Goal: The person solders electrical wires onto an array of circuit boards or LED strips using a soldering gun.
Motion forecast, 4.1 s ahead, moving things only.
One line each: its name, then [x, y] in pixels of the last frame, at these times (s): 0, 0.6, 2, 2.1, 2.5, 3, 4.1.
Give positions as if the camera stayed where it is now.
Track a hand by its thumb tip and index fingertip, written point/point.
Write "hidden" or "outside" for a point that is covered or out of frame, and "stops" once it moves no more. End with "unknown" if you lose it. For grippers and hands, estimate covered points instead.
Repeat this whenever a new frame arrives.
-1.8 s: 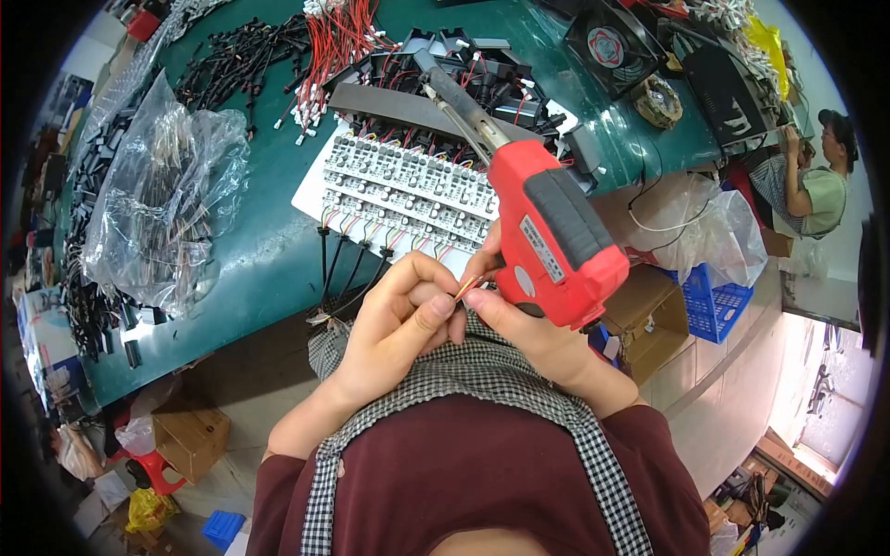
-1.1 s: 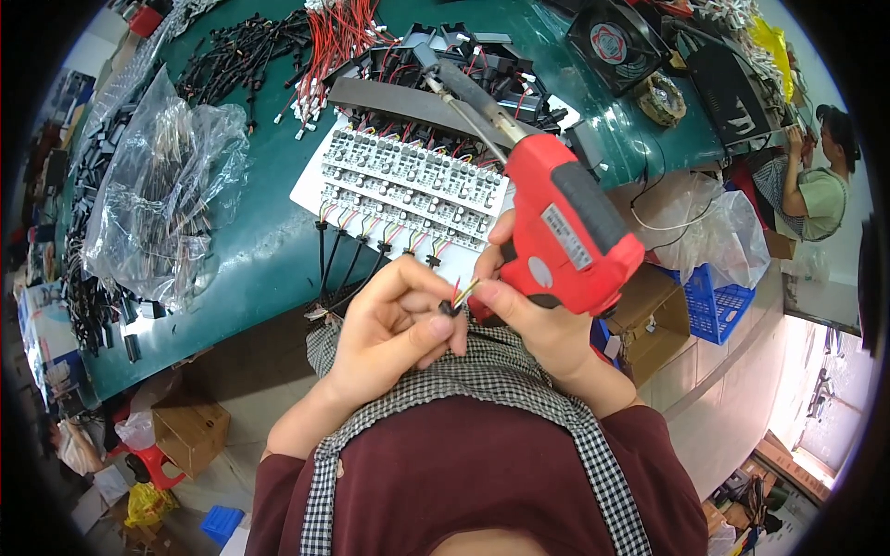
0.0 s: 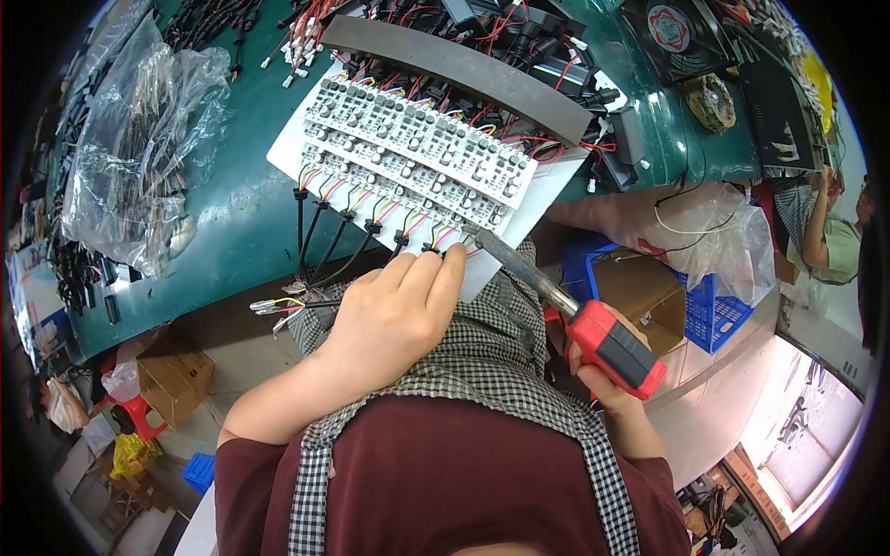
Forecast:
red soldering gun: [601, 336] [609, 337] [618, 347] [613, 347] [599, 346] [617, 350] [608, 346]
black cable with colored leads: [332, 303] [332, 305] [348, 304] [349, 305] [352, 302] [354, 304] hidden
right hand: [564, 372]/[584, 308] [574, 373]/[586, 318] [584, 382]/[594, 315] [575, 381]/[590, 317] [574, 376]/[580, 338] [579, 379]/[598, 318] [571, 379]/[589, 319]

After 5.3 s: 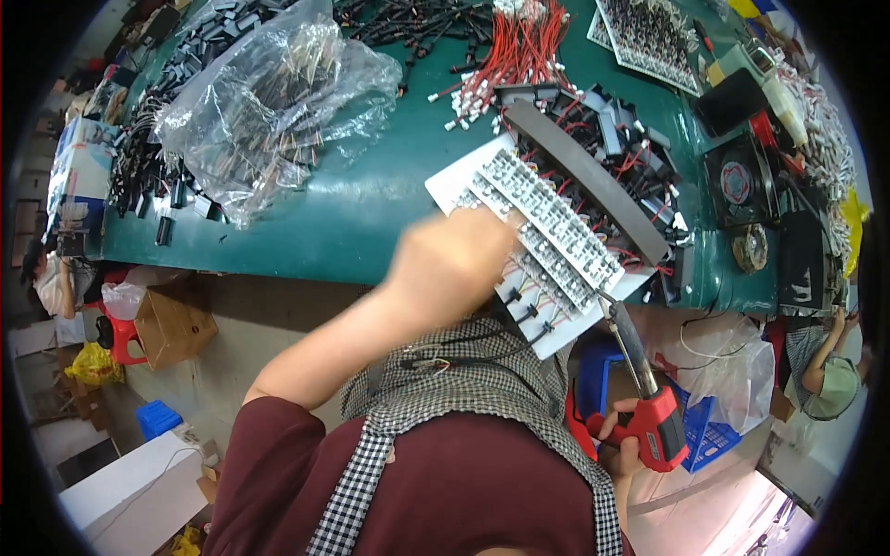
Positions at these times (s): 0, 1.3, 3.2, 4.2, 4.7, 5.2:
red soldering gun: [651, 414] [660, 428] [602, 337] [602, 340] [610, 344] [606, 349]
black cable with colored leads: hidden [299, 83] [353, 248] stops
left hand: [498, 251]/[500, 236] [297, 83]/[308, 65] [443, 242]/[464, 204] stops
right hand: [631, 444]/[625, 400] [627, 452]/[642, 400] [552, 380]/[563, 342] [554, 381]/[571, 329] [564, 385]/[575, 347] [556, 392]/[569, 351]

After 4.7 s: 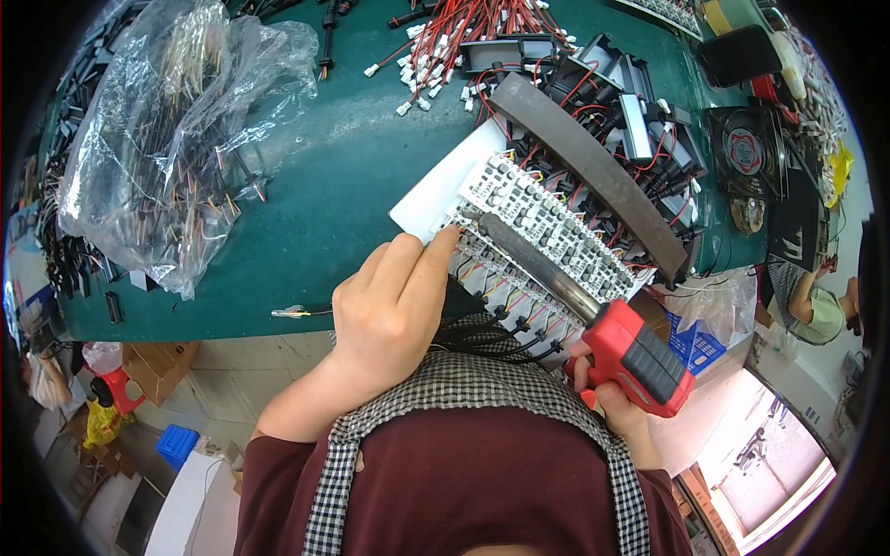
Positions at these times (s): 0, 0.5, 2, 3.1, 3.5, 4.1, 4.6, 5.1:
red soldering gun: [617, 339] [612, 340] [619, 344] [607, 348] [601, 352] [622, 353] [610, 348] [612, 351]
black cable with colored leads: [327, 313] [329, 317] [330, 316] [335, 318] [336, 319] [340, 331] [348, 337] [348, 342]
right hand: [575, 388]/[580, 340] [566, 385]/[575, 345] [568, 378]/[586, 325] [559, 395]/[588, 326] [557, 398]/[588, 326] [567, 395]/[596, 336] [564, 384]/[573, 350] [559, 394]/[579, 340]

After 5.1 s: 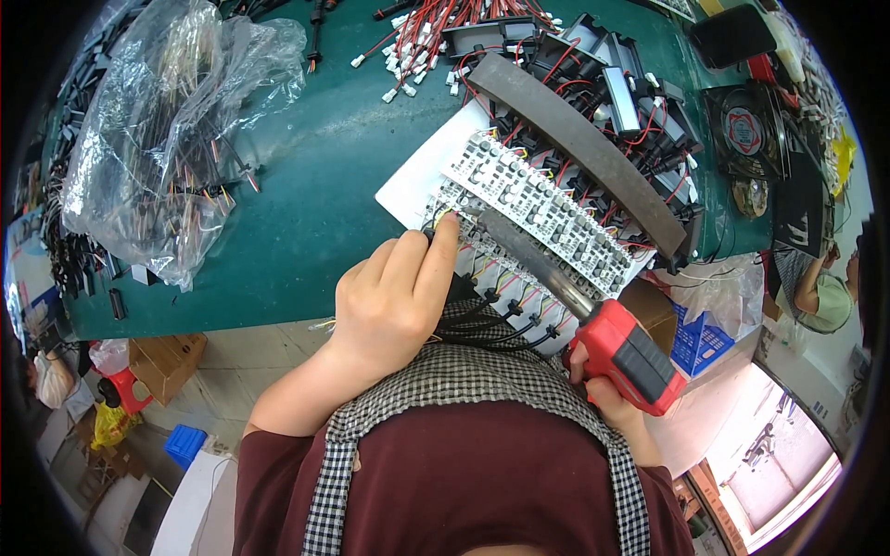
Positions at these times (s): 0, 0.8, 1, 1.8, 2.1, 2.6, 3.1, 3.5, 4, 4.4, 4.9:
red soldering gun: [613, 339] [637, 338] [638, 333] [661, 341] [669, 341] [663, 310] [654, 303] [649, 300] [640, 302] [627, 304] [664, 335]
black cable with colored leads: [334, 324] [341, 325] [434, 233] [395, 283] stops
black cable with colored leads: hidden hidden hidden [226, 159] hidden [519, 338] [523, 351] [513, 350] [510, 355] [492, 357] [330, 315]
left hand: [430, 253]/[447, 214] [438, 261]/[454, 216] [435, 259]/[447, 218] [230, 162]/[235, 136] [82, 119]/[103, 65] [525, 352]/[542, 343] [534, 356]/[542, 338] [534, 354]/[532, 332] [525, 352]/[522, 352] [523, 352]/[521, 350] [445, 284]/[463, 268]
right hand: [558, 384]/[579, 328] [606, 392]/[600, 318] [616, 383]/[593, 320] [634, 389]/[614, 322] [639, 389]/[631, 322] [574, 362]/[608, 302] [566, 356]/[601, 307] [565, 356]/[589, 300] [551, 363]/[579, 311] [544, 354]/[613, 258] [601, 394]/[603, 327]

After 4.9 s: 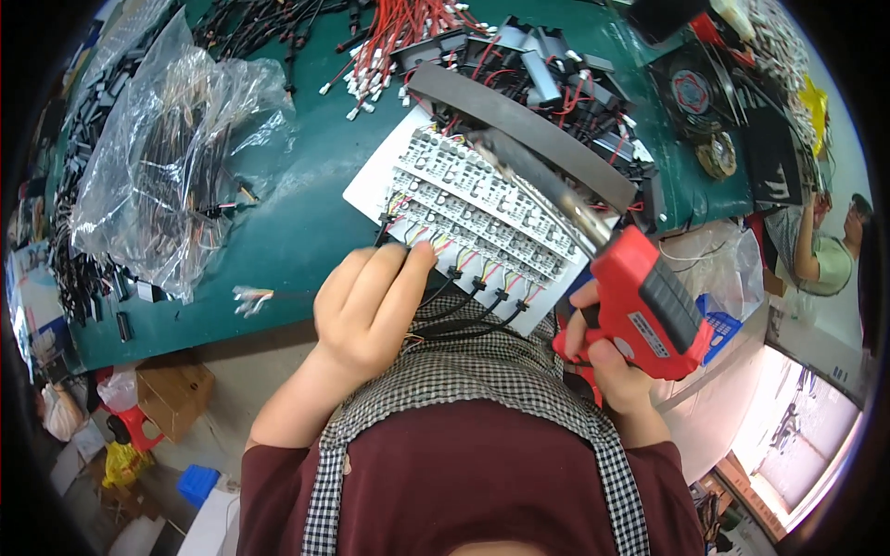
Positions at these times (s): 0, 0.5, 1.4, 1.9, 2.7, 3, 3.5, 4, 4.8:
red soldering gun: [634, 285] [596, 300] [598, 310] [602, 315] [604, 312] [597, 316] [600, 318] [600, 321] [585, 325]
black cable with colored leads: [309, 295] [311, 275] [309, 262] [311, 260] [311, 261] [311, 270] [313, 271] [314, 280] [318, 283]
left hand: [412, 265]/[420, 242] [407, 250]/[417, 216] [401, 250]/[416, 213] [406, 247]/[414, 213] [403, 248]/[416, 212] [405, 246]/[416, 212] [406, 244]/[414, 215] [409, 245]/[420, 216] [414, 241]/[418, 216]
right hand: [577, 352]/[573, 291] [564, 350]/[551, 304] [552, 353]/[556, 312] [555, 357]/[555, 327] [561, 363]/[576, 288] [558, 360]/[563, 310] [556, 361]/[565, 313] [556, 368]/[562, 326] [544, 372]/[563, 305]

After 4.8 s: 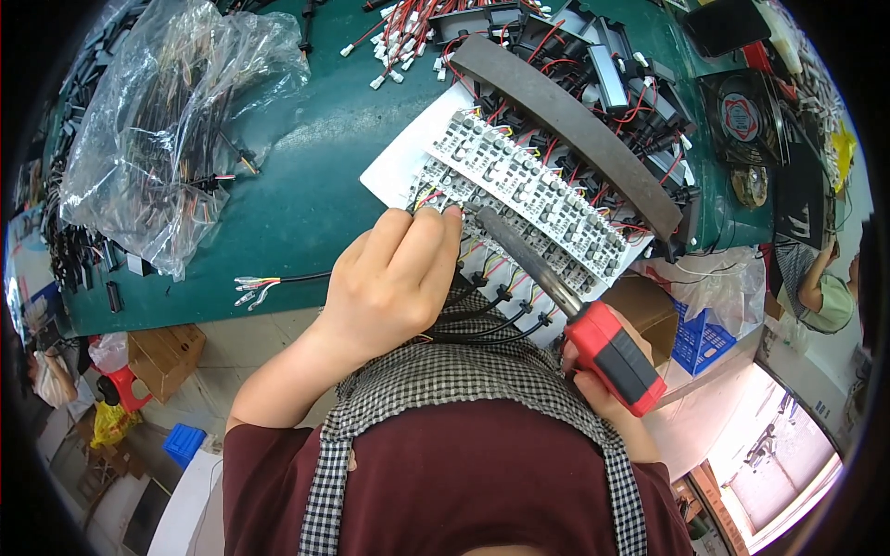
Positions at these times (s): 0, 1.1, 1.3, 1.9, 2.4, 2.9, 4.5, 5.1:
red soldering gun: [599, 341] [615, 347] [613, 343] [611, 347] [613, 345] [637, 343] [651, 290] [637, 275]
black cable with colored leads: [323, 277] [330, 284] [333, 291] [334, 294] [334, 296] [333, 300] [389, 278] [389, 278]
left hand: [435, 236]/[444, 210] [432, 247]/[452, 218] [436, 244]/[453, 216] [440, 244]/[454, 214] [442, 241]/[454, 214] [447, 247]/[449, 236] [548, 336]/[551, 328] [549, 324]/[546, 303]
right hand: [551, 382]/[580, 316] [567, 386]/[590, 318] [564, 382]/[588, 315] [559, 382]/[583, 318] [566, 381]/[587, 318] [599, 386]/[595, 322] [561, 333]/[594, 283] [557, 325]/[626, 231]

